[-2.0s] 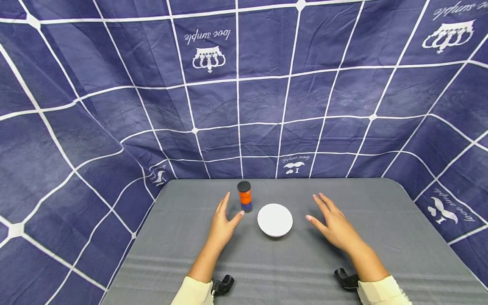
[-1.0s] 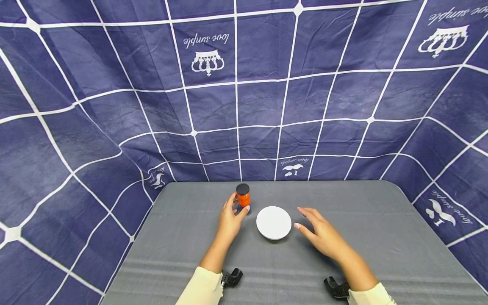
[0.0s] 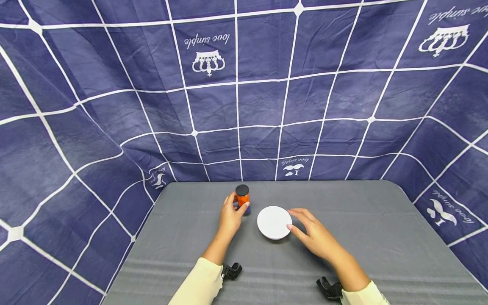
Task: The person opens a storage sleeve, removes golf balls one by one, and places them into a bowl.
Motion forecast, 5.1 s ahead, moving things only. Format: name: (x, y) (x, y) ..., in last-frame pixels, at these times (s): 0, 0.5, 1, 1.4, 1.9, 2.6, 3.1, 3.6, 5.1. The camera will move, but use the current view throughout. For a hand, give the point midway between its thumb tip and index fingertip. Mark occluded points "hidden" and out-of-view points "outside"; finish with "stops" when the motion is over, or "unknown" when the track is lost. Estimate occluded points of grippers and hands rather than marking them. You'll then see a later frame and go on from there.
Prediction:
clear plastic sleeve tube: (243, 201) (241, 208) (248, 218) (259, 227) (263, 231) (263, 238) (263, 238) (263, 238) (246, 222)
black round lid: (242, 191) (243, 195) (255, 208) (271, 219) (277, 226) (278, 234) (277, 234) (278, 234) (292, 219)
orange golf ball: (242, 197) (242, 202) (251, 215) (264, 223) (269, 229) (269, 236) (269, 236) (269, 237) (248, 216)
orange golf ball: (243, 203) (240, 209) (246, 222) (256, 229) (259, 233) (259, 240) (259, 240) (258, 241) (244, 225)
blue golf ball: (246, 211) (237, 215) (239, 226) (249, 234) (253, 238) hidden hidden hidden hidden
left hand: (240, 199) (241, 205) (248, 219) (263, 228) (267, 234) (268, 242) (268, 242) (267, 242) (247, 222)
right hand: (286, 223) (282, 222) (278, 223) (275, 222) (272, 230) (273, 239) (273, 238) (274, 239) (288, 222)

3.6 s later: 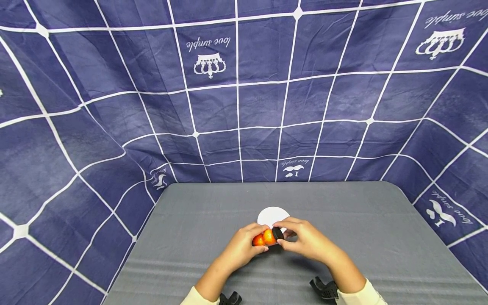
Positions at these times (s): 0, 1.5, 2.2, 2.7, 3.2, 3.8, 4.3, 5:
clear plastic sleeve tube: (263, 238) (246, 222) (240, 224) (237, 226) (237, 227) (236, 226) (237, 224) (242, 223)
black round lid: (278, 234) (292, 219) (304, 221) (306, 225) (309, 229) stops
orange golf ball: (269, 236) (248, 216) (242, 217) (236, 221) (236, 221) (236, 221) (239, 220) (248, 218)
orange golf ball: (258, 241) (245, 224) (240, 225) (238, 229) (237, 228) (237, 229) (237, 227) (240, 224)
blue golf ball: hidden hidden (240, 238) (240, 239) (240, 239) hidden hidden (233, 229)
left hand: (267, 242) (247, 222) (241, 223) (237, 229) (238, 229) (237, 230) (238, 227) (244, 225)
right hand: (274, 239) (288, 222) (300, 222) (305, 227) (306, 232) (306, 233) (305, 224) (294, 221)

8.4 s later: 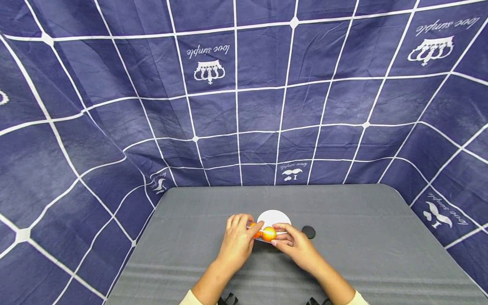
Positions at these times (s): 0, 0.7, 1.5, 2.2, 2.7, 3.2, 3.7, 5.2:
orange golf ball: (269, 234) (274, 234) (274, 234) (274, 231) (275, 224) (273, 225) (271, 226) (267, 229)
orange golf ball: (256, 231) (260, 233) (259, 233) (250, 233) (247, 230) stops
blue golf ball: hidden (249, 226) hidden hidden hidden (238, 235) stops
left hand: (255, 234) (255, 233) (256, 236) (255, 235) (251, 231) stops
right hand: (270, 238) (270, 238) (272, 238) (271, 234) (272, 228) (269, 228) (267, 230) (265, 232)

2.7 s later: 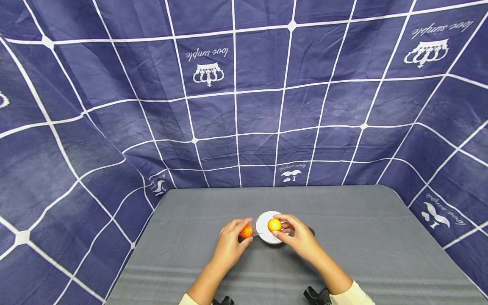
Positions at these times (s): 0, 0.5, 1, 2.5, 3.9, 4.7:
orange golf ball: (274, 225) (273, 226) (270, 227) (266, 231) (272, 235) (272, 235)

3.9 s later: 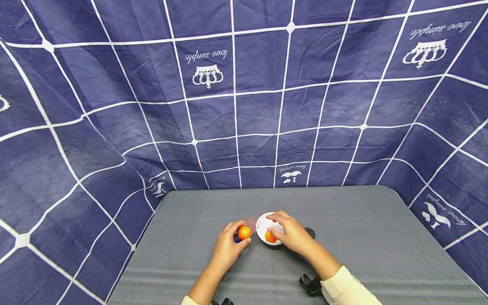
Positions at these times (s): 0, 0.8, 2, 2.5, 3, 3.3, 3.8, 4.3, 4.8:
orange golf ball: (244, 232) (245, 231) (246, 226) (252, 230) (270, 233) stops
blue golf ball: (237, 238) hidden hidden (244, 225) (257, 231) (257, 230) (256, 231) (247, 230) (245, 232)

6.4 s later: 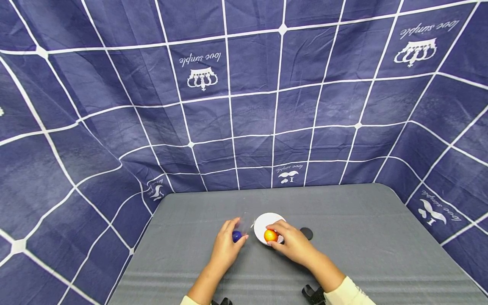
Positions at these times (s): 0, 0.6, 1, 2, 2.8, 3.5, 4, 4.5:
blue golf ball: (237, 236) (236, 237) (237, 237) (238, 236) hidden hidden (243, 225) (260, 230)

